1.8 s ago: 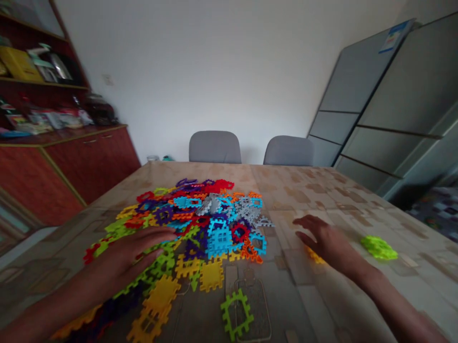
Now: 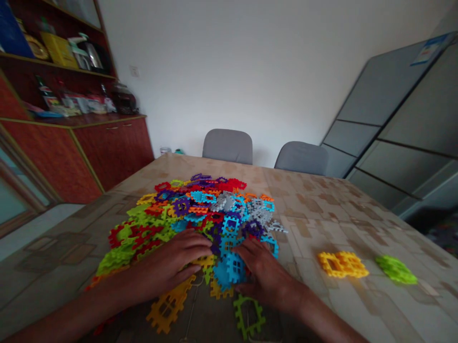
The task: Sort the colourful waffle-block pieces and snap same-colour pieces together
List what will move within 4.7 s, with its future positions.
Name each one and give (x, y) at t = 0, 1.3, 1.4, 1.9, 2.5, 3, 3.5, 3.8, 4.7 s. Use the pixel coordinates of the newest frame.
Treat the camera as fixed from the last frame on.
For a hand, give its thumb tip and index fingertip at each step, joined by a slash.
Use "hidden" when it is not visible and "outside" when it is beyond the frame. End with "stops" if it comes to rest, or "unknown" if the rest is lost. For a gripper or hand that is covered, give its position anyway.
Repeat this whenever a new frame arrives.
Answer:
blue arched-window waffle piece: (235, 267) (247, 321) (251, 301) (255, 285) (253, 316) (247, 318) (253, 314) stops
blue solid waffle piece: (223, 273) (220, 261) (215, 265) (214, 287) (213, 337) (216, 333) (219, 322) stops
blue open-frame waffle piece: (231, 225) (231, 225) (231, 225) (231, 225) (231, 225) (231, 225) (231, 225) (232, 228) (238, 255)
green open-frame waffle piece: (250, 314) (244, 278) (250, 265) stops
left hand: (200, 264)/(214, 257) (208, 279)/(233, 253) (202, 279)/(228, 256) outside outside outside (204, 304)/(231, 299) (223, 239)/(238, 228) (234, 251)/(242, 258)
right hand: (238, 294)/(229, 258) outside/(226, 318) (255, 339)/(230, 285) (257, 327)/(239, 271) outside/(244, 289) outside/(232, 305) (266, 251)/(255, 240) (252, 249)/(249, 242) (261, 246)/(256, 245)

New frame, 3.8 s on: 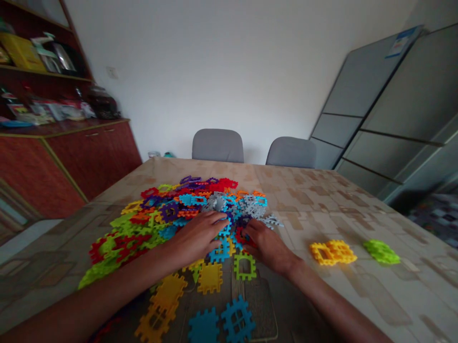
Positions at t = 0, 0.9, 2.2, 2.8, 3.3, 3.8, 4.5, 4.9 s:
blue open-frame waffle piece: (224, 229) (230, 255) (253, 309) (256, 314) (253, 307) stops
blue four-pane waffle piece: (220, 251) (220, 251) (220, 251) (220, 251) (219, 250) (223, 312) (227, 321) (225, 319)
blue open-frame waffle piece: (264, 240) (264, 240) (264, 240) (264, 240) (264, 240) (267, 241) (272, 249) (264, 291)
left hand: (215, 241)/(230, 228) (225, 252)/(234, 257) outside/(240, 274) outside/(236, 291) (216, 261)/(226, 239) (214, 329)/(238, 277) outside/(241, 287) outside/(237, 283)
right hand: (246, 247)/(242, 240) (254, 243)/(248, 243) (257, 341)/(248, 296) (264, 316)/(242, 306) (268, 267)/(257, 251) (277, 253)/(262, 235) (275, 263)/(268, 242) (270, 319)/(248, 274)

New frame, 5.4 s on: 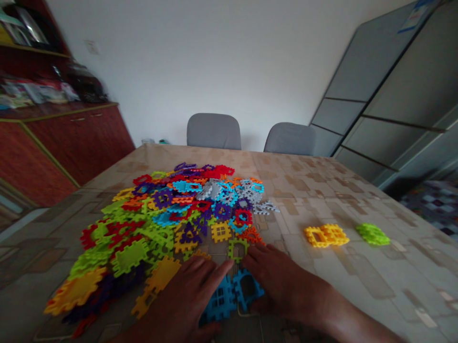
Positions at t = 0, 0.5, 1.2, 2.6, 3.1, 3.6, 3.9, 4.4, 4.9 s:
blue open-frame waffle piece: (240, 223) (240, 223) (235, 217) (248, 286) (250, 287) (250, 285) (250, 287) (247, 287) hidden
blue open-frame waffle piece: hidden hidden hidden (219, 212) (219, 212) (219, 212) (220, 211) (221, 211) (247, 284)
left hand: (218, 325)/(234, 267) (213, 259)/(223, 240) (210, 218)/(227, 195) (206, 230)/(216, 218) (208, 230)/(218, 221) (209, 231)/(219, 223) (207, 223)/(217, 213) (215, 220)/(226, 202) (229, 288)/(265, 251)
right hand: (249, 316)/(234, 269) (250, 243)/(236, 238) (238, 227)/(237, 222) (249, 315)/(237, 276) (261, 323)/(239, 254) (259, 309)/(235, 254) (256, 307)/(228, 261) (256, 287)/(233, 255) (269, 237)/(258, 224)

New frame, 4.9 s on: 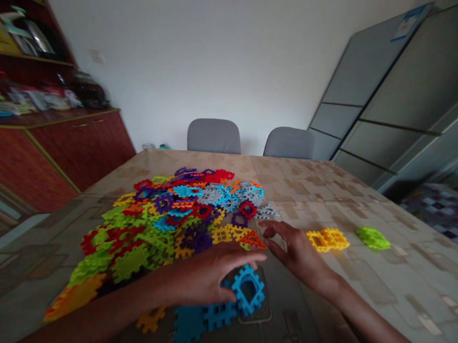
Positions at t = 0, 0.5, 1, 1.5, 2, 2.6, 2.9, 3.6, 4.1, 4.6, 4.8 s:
blue open-frame waffle piece: hidden hidden (227, 192) (225, 205) (223, 222) (243, 280) (248, 290) (252, 292) (252, 291) (259, 288) (260, 289)
left hand: (230, 294)/(265, 255) (216, 239)/(234, 229) (233, 194)/(236, 184) unknown
right hand: (269, 242)/(258, 228) (262, 249)/(252, 247) (256, 261)/(247, 263) (259, 259)/(248, 259) (254, 254)/(242, 235) (246, 306)/(230, 256) (255, 319)/(232, 267) (254, 321)/(235, 272) (265, 323)/(240, 273) (266, 321)/(248, 274) (266, 321)/(247, 275)

